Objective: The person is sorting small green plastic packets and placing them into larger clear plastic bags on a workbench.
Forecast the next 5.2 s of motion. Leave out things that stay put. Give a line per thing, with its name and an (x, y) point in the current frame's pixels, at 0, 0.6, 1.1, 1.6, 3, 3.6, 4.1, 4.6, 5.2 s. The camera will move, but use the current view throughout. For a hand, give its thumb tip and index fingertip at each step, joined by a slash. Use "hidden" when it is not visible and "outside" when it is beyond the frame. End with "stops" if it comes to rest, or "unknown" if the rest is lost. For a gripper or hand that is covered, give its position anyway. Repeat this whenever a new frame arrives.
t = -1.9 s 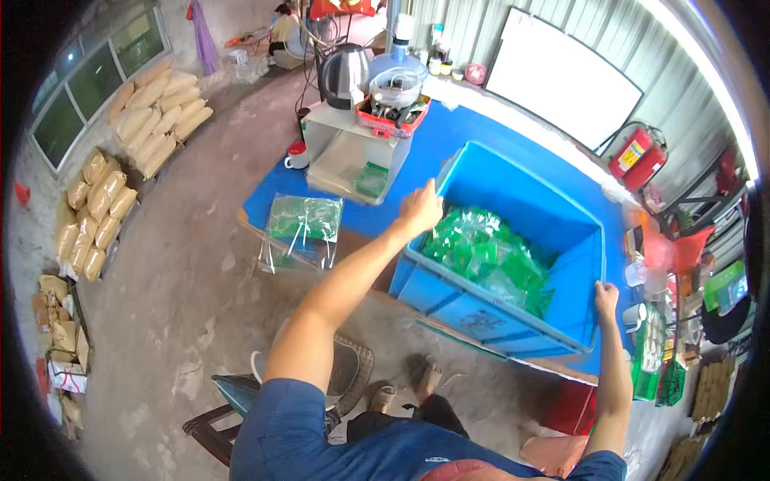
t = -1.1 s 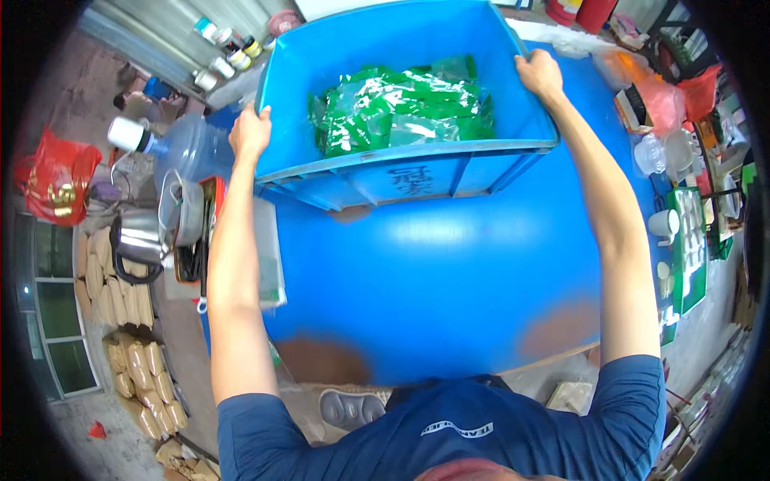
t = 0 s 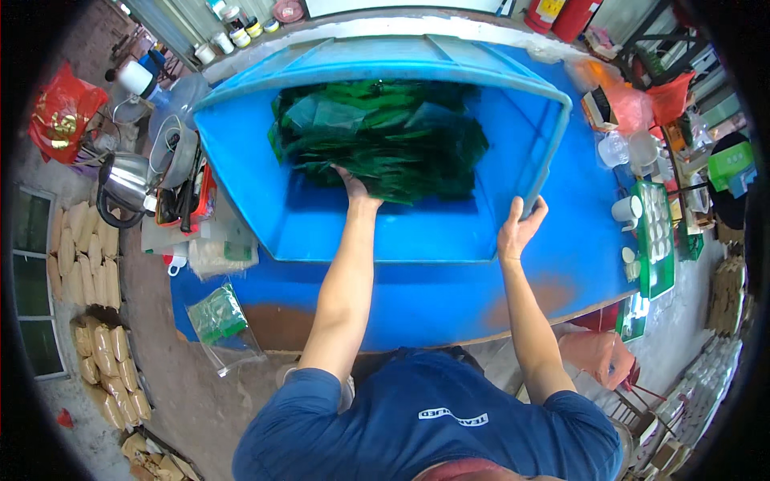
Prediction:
blue plastic crate: (385, 150) (368, 127) (398, 170) (396, 117) (345, 98) stops
heap of green and clear packets: (379, 138) (435, 222) (402, 212) (369, 202) (356, 247) (350, 233) (345, 243) stops
small clear packet with green top: hidden hidden hidden hidden hidden (483, 282) (470, 289) (464, 284) (343, 304)
left hand: (330, 160)/(367, 139) (346, 188)/(359, 173) (350, 228)/(361, 214) (354, 203)/(366, 189) (393, 284)/(344, 274) (344, 273)/(299, 258) (340, 313)/(300, 302) (352, 365)/(318, 358) (354, 405)/(329, 395)
right hand: (514, 197)/(529, 196) (453, 203)/(466, 189) (528, 234)/(525, 215) (410, 149)/(415, 131) (364, 248)/(371, 209) (428, 246)/(441, 228) (459, 308)/(463, 296) (459, 303)/(461, 291) (349, 305)/(333, 294)

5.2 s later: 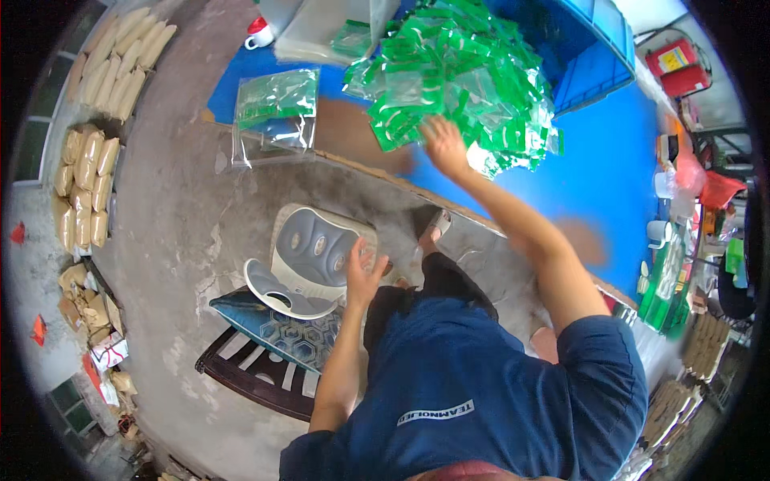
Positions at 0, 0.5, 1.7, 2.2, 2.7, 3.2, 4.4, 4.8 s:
large clear bag filled with green packets: (276, 112) (276, 112) (278, 108) (294, 113) (269, 105) (262, 100) stops
small clear packet with green top: (438, 136) (335, 106) stops
left hand: (382, 257)/(356, 236) (373, 285)/(354, 268) (263, 102)/(236, 103) (270, 118)/(266, 117) (246, 107)/(239, 104) (224, 120)/(215, 120) (232, 207)/(235, 210) (248, 226)/(252, 230)
right hand: (433, 147)/(427, 127) (407, 232)/(409, 214) (353, 89)/(363, 85) (333, 138)/(361, 139) (330, 141)/(351, 138) (372, 161)/(391, 163) (322, 219)/(329, 223) (352, 246)/(359, 253)

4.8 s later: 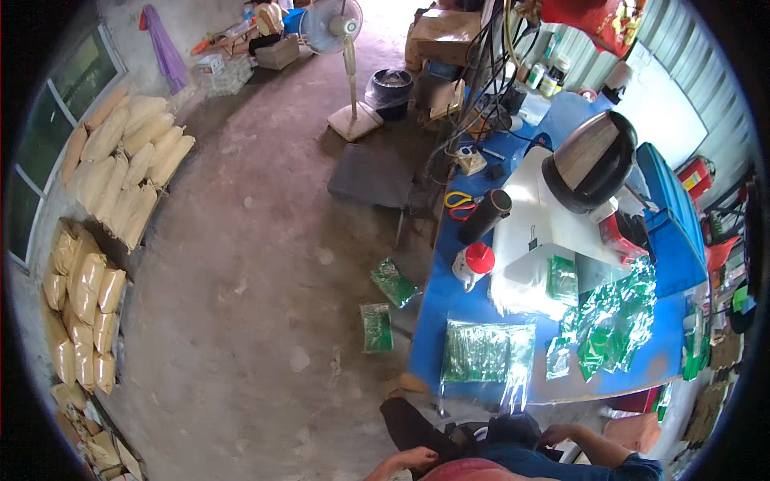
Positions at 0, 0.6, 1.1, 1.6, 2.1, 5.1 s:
left hand: (435, 463)/(435, 463) (419, 418)/(415, 417) (430, 480)/(426, 476) (431, 469)/(429, 462) (491, 472)/(489, 469) (543, 413)/(538, 383)
right hand: (539, 446)/(539, 447) (569, 432)/(570, 436) (571, 464)/(571, 469) (558, 464)/(556, 469) (567, 447)/(567, 456) (639, 371)/(641, 357)

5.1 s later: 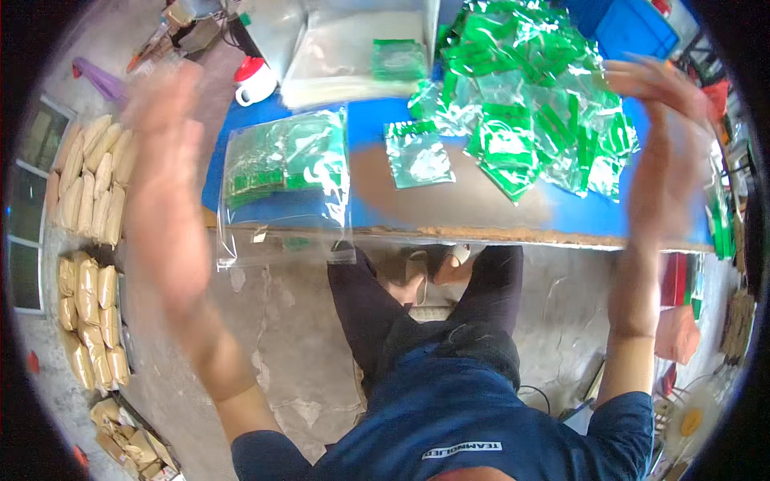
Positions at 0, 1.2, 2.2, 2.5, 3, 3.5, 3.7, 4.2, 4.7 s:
large clear bag filled with green packets: (286, 180) (257, 170) stops
stack of green and clear packets: (398, 60) (371, 39) (337, 246) (367, 242) (376, 241) (359, 243) (365, 241) (369, 227) (359, 172)
small clear packet with green top: (419, 154) (419, 154) (375, 196) hidden hidden hidden hidden hidden hidden
small clear packet with green top: (508, 147) (508, 147) (508, 147) (495, 128) (413, 226) hidden hidden hidden hidden
small clear packet with green top: hidden hidden hidden hidden (493, 154) (392, 216) hidden hidden hidden
small clear packet with green top: hidden hidden hidden hidden hidden (501, 156) (491, 149) (445, 163) hidden
left hand: (212, 192)/(177, 135) (302, 157)/(250, 134) (350, 263)/(354, 244) (367, 266)/(367, 247) (384, 270)/(396, 238) (366, 267)/(370, 248) (370, 271)/(371, 248) (366, 269)/(367, 229) (369, 222)/(364, 190)
right hand: (560, 80)/(544, 54) (385, 51)/(384, 34) (401, 250)/(395, 221) (458, 179)/(477, 140) (445, 220)/(443, 234) (421, 242)/(414, 218) (445, 192)/(470, 153) (460, 164)/(450, 151) (472, 102)/(457, 87)

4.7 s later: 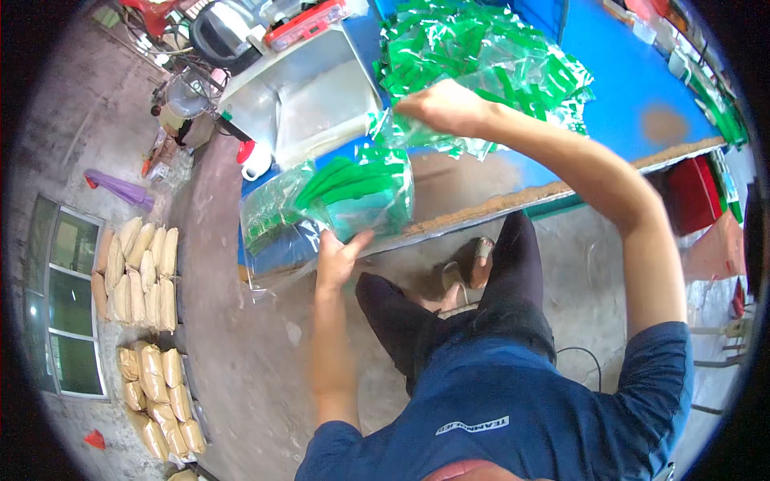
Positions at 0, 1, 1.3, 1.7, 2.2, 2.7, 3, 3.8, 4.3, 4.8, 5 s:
stack of green and clear packets: (357, 198) (382, 171) (391, 177) (386, 212) (398, 242) (378, 219) (415, 180) (432, 169) (438, 166) (430, 173) (436, 174)
left hand: (375, 233)/(366, 211) (402, 200)/(363, 161) (408, 199)/(371, 162) (403, 235)/(389, 215) (412, 258)/(401, 241) (400, 242)/(391, 225) (426, 199)/(398, 177) (428, 189)/(408, 180) (413, 183)/(413, 179) (418, 191)/(406, 179) (426, 197)/(406, 179)
right hand: (418, 118)/(403, 111) (403, 195)/(409, 157) (406, 201)/(411, 161) (414, 244)/(415, 207) (399, 217)/(398, 180) (401, 225)/(399, 187) (429, 206)/(429, 173) (441, 196)/(441, 171) (443, 194)/(447, 167) (439, 199)/(442, 172) (438, 202)/(442, 174)

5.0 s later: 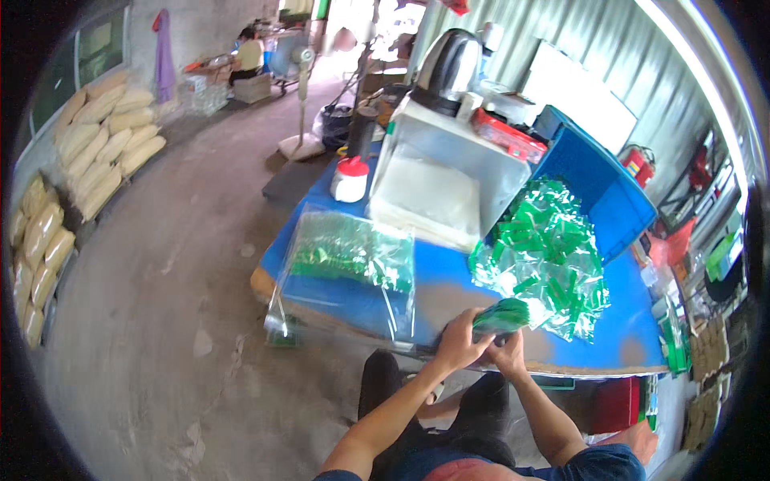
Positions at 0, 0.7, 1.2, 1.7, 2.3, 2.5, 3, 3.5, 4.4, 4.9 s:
stack of green and clear packets: (502, 319) (501, 323) (491, 316) (466, 342) (464, 359) (464, 359) (465, 358) (467, 358) (463, 357) (472, 353)
left hand: (492, 333)/(484, 311) (486, 334)/(479, 309) (474, 311)/(464, 311) (433, 331)/(454, 326) (454, 353)/(463, 359) (453, 350)/(463, 354) (444, 350)/(460, 351) (448, 351)/(465, 352) (441, 355)/(454, 348) (463, 364)/(469, 351)
right hand: (483, 339)/(495, 319) (482, 339)/(489, 328) (480, 342)/(497, 315) (497, 346)/(491, 337) (496, 387)/(502, 371) (499, 379)/(503, 370) (501, 386)/(507, 378) (492, 392)/(508, 380) (484, 395)/(504, 381) (479, 401)/(487, 385)

